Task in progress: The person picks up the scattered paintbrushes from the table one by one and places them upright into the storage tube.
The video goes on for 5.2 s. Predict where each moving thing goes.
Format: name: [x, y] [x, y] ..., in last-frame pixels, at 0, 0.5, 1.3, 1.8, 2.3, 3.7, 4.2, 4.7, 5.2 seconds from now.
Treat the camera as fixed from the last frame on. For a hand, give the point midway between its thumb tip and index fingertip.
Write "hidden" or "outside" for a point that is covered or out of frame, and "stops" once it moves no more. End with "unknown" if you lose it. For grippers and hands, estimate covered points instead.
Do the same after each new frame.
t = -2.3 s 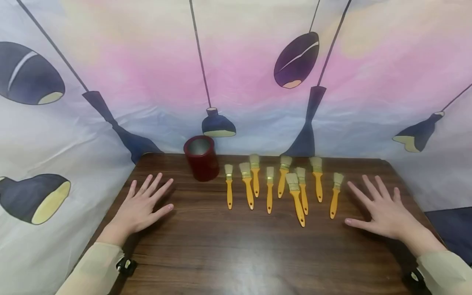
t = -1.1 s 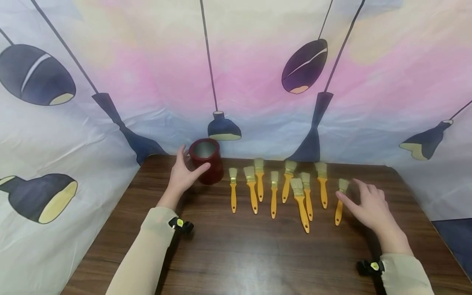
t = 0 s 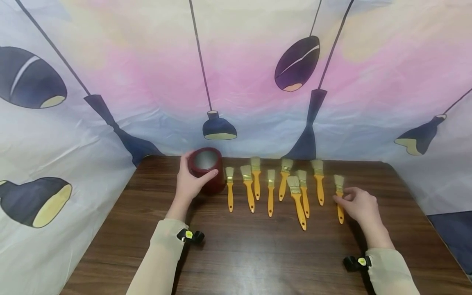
dark red storage tube: [207, 170] [214, 175] stops
yellow-handled paintbrush: [340, 197] [342, 195] [250, 130] [220, 153] [215, 167] stops
left hand: [199, 161] [206, 167] stops
right hand: [337, 196] [337, 192] [243, 130] [213, 153] [212, 159] [305, 160] [316, 173] [314, 174] [315, 177]

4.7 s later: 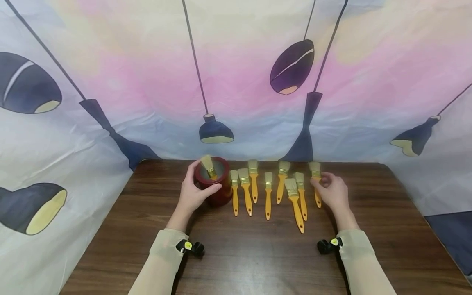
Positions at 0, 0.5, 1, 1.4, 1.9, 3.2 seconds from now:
yellow-handled paintbrush: [316, 183] [318, 183] [319, 185] [323, 182] [307, 164] [214, 145]
right hand: [312, 176] [312, 179] [314, 180] [318, 177] [300, 160] [212, 141]

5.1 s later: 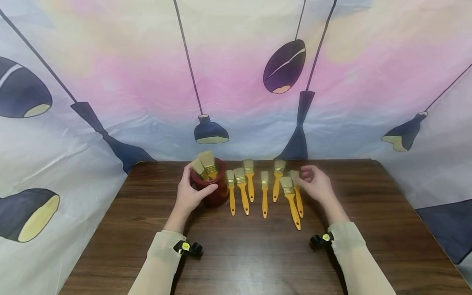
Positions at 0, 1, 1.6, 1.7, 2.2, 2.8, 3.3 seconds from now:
yellow-handled paintbrush: [297, 192] [307, 193] [307, 184] [306, 182] [295, 164] [253, 134] [217, 142]
right hand: [293, 174] [297, 187] [298, 179] [297, 177] [289, 159] [248, 128] [212, 134]

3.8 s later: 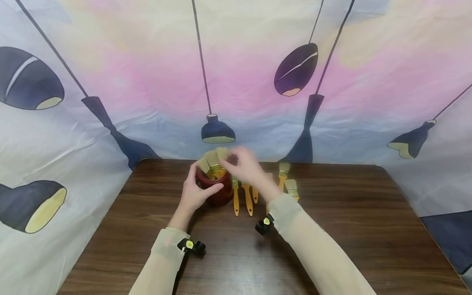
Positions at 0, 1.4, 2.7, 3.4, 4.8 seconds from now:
yellow-handled paintbrush: [293, 192] [293, 192] [302, 202] [305, 198] [277, 143]
right hand: [215, 161] [279, 158] [292, 198] [297, 195] [270, 139]

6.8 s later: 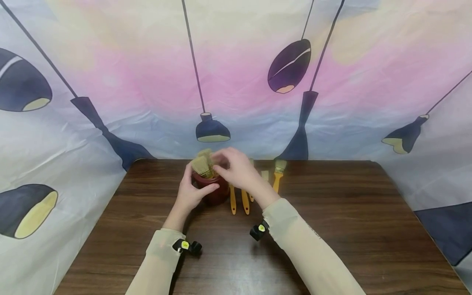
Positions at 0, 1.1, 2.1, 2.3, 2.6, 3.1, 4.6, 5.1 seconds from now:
yellow-handled paintbrush: [278, 179] [277, 178] [287, 182] [287, 183] [287, 180] [279, 163] [215, 155] [214, 166]
right hand: [207, 162] [275, 171] [281, 181] [282, 180] [282, 177] [270, 160] [208, 153] [206, 158]

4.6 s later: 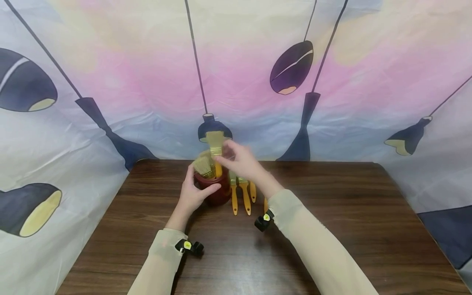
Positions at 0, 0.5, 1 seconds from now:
yellow-handled paintbrush: [217, 156] [215, 166] [214, 167]
right hand: [210, 153] [208, 158] [203, 160]

